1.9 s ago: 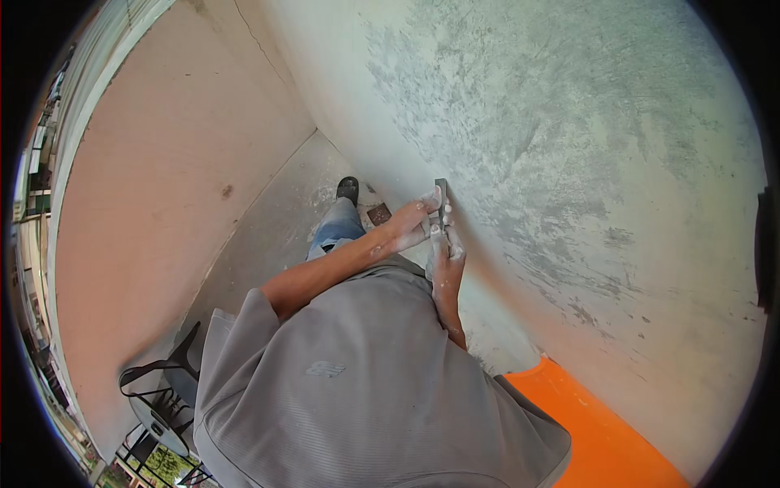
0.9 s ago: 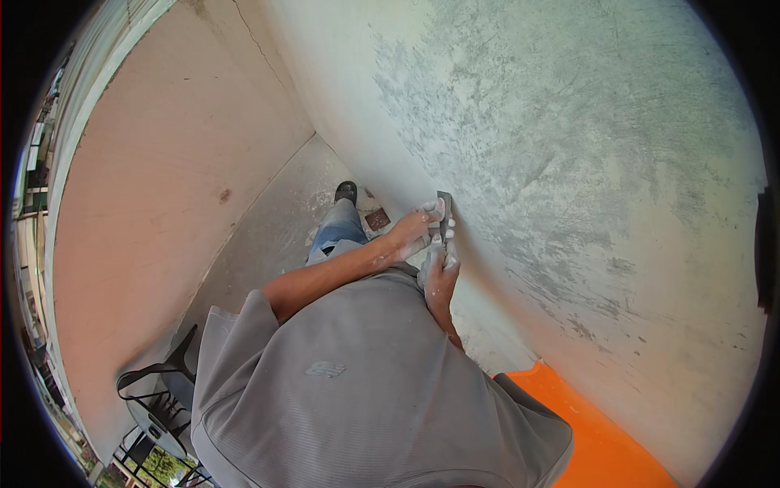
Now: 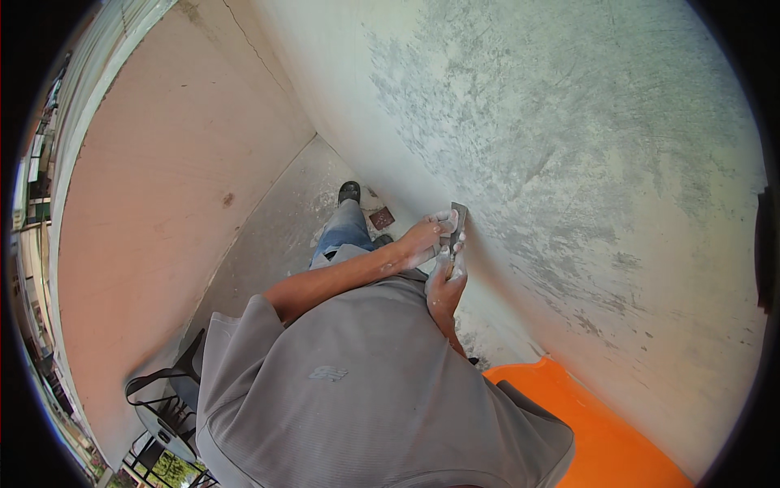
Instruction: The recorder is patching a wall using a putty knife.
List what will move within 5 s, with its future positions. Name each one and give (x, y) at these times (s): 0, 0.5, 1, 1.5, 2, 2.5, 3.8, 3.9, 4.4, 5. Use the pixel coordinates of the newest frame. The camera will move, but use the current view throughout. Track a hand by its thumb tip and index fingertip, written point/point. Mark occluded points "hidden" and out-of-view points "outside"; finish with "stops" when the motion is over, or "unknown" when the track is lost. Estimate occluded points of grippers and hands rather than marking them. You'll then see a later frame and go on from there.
metal putty knife: (455, 233) (450, 231) (451, 237) (455, 235) (443, 214) (453, 234) (446, 232) (447, 232) (441, 220) (440, 226)
left hand: (455, 225)/(455, 224) (448, 225)/(453, 224) (451, 223)/(456, 229) (453, 223)/(457, 226) (436, 200)/(442, 200) (449, 219)/(453, 222) (443, 214)/(448, 223) (444, 216)/(450, 222) (435, 210)/(441, 208) (433, 216)/(439, 218)
right hand: (442, 255)/(449, 245) (436, 251)/(442, 240) (438, 254)/(438, 249) (445, 252)/(442, 249) (432, 231)/(435, 233) (442, 254)/(449, 248) (436, 249)/(440, 242) (439, 248)/(438, 246) (435, 239)/(436, 236) (433, 244)/(433, 238)

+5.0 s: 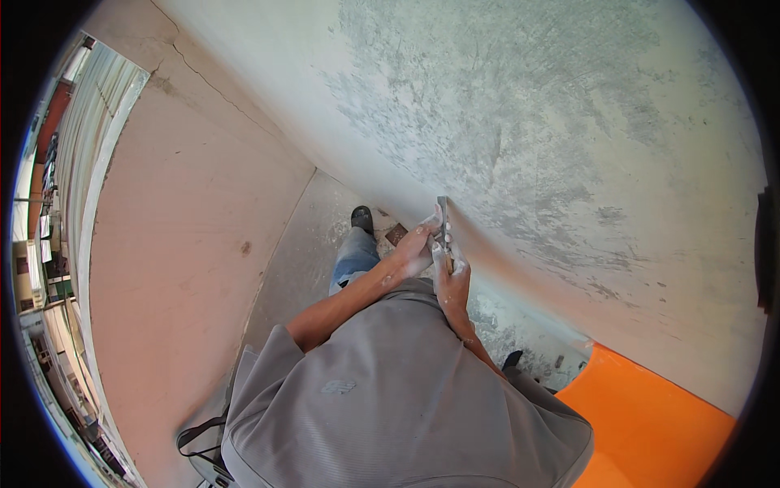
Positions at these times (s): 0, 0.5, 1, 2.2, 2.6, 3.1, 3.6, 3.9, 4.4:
metal putty knife: (444, 229) (450, 235) (453, 235) (395, 214) (417, 241) (424, 238) (367, 260) (383, 274) (406, 266)
left hand: (436, 222)/(442, 223) (445, 224)/(451, 226) (447, 226)/(452, 228) (388, 195)/(393, 198) (408, 218)/(415, 218) (414, 225)/(424, 227) (345, 223)/(351, 223) (330, 228)/(335, 225) (350, 241)/(362, 238)
right hand: (439, 248)/(439, 243) (443, 253)/(442, 250) (445, 257)/(447, 252) (394, 240)/(401, 237) (413, 262)/(419, 245) (419, 262)/(424, 257) (367, 285)/(378, 280) (381, 295)/(389, 292) (403, 286)/(417, 280)

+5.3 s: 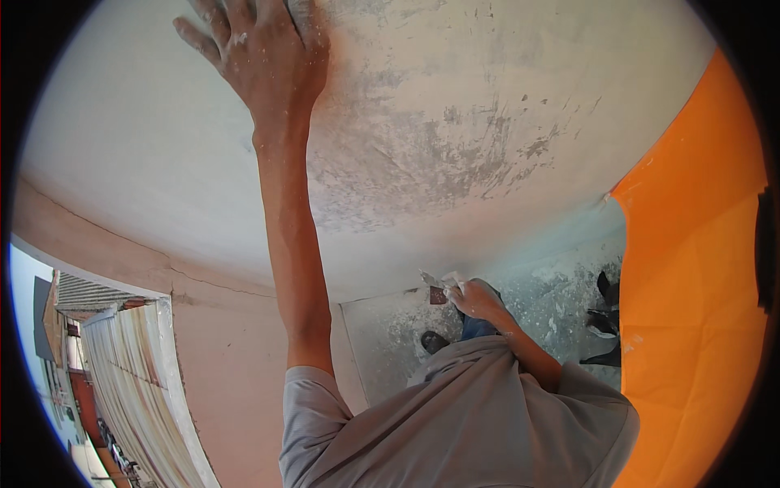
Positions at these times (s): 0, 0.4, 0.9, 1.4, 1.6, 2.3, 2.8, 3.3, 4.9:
metal putty knife: (439, 283) (419, 284) (390, 294) (419, 248) (427, 250) (407, 243) (434, 235) (431, 234) (430, 248)
left hand: outside outside outside (296, 98)/(255, 69) (328, 255)/(326, 247) (387, 250)/(408, 239) (428, 237)/(429, 230) (431, 237)/(432, 234) (423, 233)/(429, 238)
right hand: (451, 291)/(450, 278) (429, 288)/(430, 287) (406, 298)/(404, 290) (434, 260)/(435, 248) (444, 261)/(444, 250) (423, 262)/(426, 249) (452, 254)/(450, 238) (446, 259)/(443, 235) (429, 262)/(430, 249)

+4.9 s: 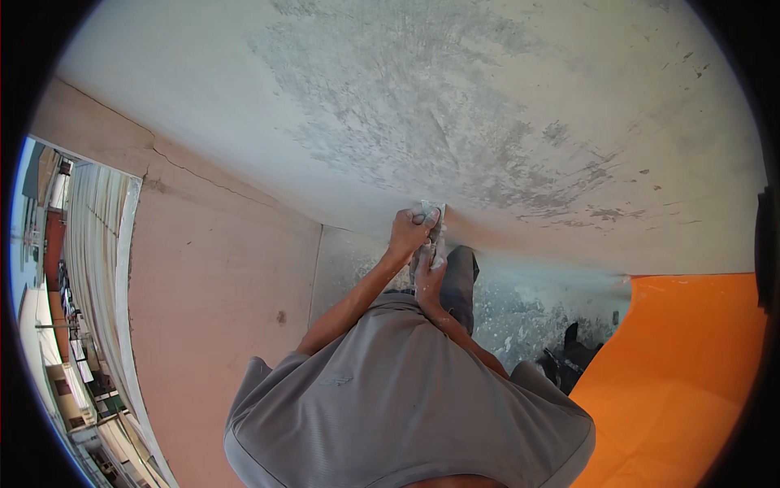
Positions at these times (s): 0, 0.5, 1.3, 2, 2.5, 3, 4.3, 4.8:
metal putty knife: (435, 232) (426, 230) (430, 232) (437, 230) (426, 229) (429, 229) (407, 230) (446, 227)
left hand: (436, 213)/(439, 221) (432, 213)/(432, 218) (431, 210)/(435, 218) (436, 213)/(441, 222) (431, 211)/(429, 215) (431, 212)/(431, 217) (399, 219)/(405, 217) (438, 220)/(445, 220)
right hand: (427, 246)/(435, 231) (415, 244)/(418, 232) (423, 242)/(424, 235) (432, 248)/(436, 239) (413, 239)/(412, 232) (418, 241)/(419, 230) (414, 250)/(420, 240) (448, 248)/(456, 238)

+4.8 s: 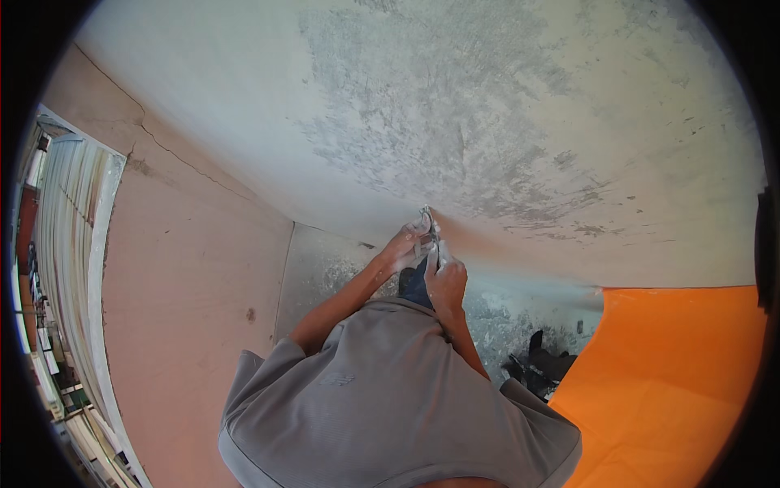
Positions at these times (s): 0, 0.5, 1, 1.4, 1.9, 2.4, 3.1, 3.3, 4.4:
metal putty knife: (433, 232) (428, 235) (417, 235) (411, 233) (423, 235) (414, 234) (421, 236) stops
left hand: (425, 224)/(431, 225) (429, 221)/(429, 226) (424, 217)/(422, 223) (416, 218)/(408, 221) (425, 216)/(424, 228) (420, 218)/(414, 223) (422, 220)/(425, 229) stops
right hand: (434, 252)/(442, 243) (421, 251)/(429, 245) (410, 245)/(412, 238) (404, 239)/(395, 242) (414, 247)/(416, 247) (404, 242)/(395, 243) (413, 249)/(417, 239) (410, 248)/(410, 242) (413, 247)/(416, 237)

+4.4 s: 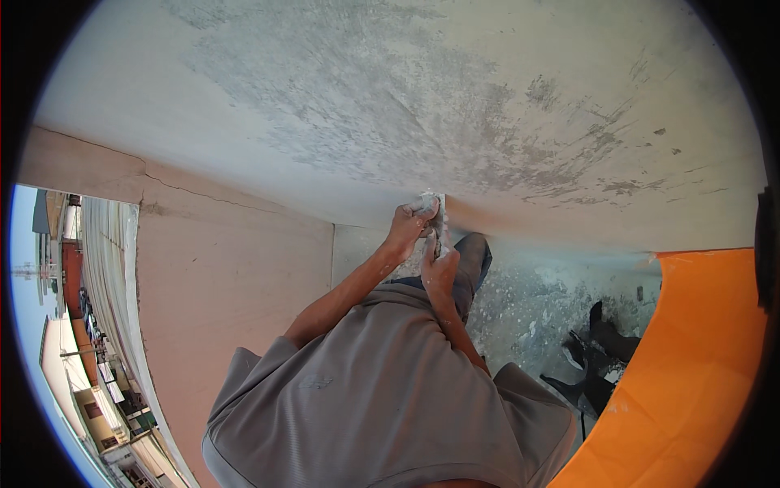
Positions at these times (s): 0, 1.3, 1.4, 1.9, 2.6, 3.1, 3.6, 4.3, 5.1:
metal putty knife: (439, 222) (446, 215) (454, 217) (446, 219) (439, 216) (453, 214) (432, 216) (452, 219) (428, 209)
left hand: (436, 204)/(441, 212) (439, 202)/(445, 210) (444, 206)/(448, 212) (441, 202)/(446, 211) (436, 204)/(440, 212) (443, 199)/(450, 204) (430, 195)/(427, 201) (442, 202)/(449, 209) (437, 200)/(428, 208)
right hand: (432, 236)/(436, 225) (448, 232)/(450, 222) (456, 236)/(459, 225) (442, 232)/(442, 228) (440, 231)/(439, 222) (452, 232)/(457, 232) (420, 227)/(415, 234) (446, 234)/(448, 236) (414, 232)/(411, 226)

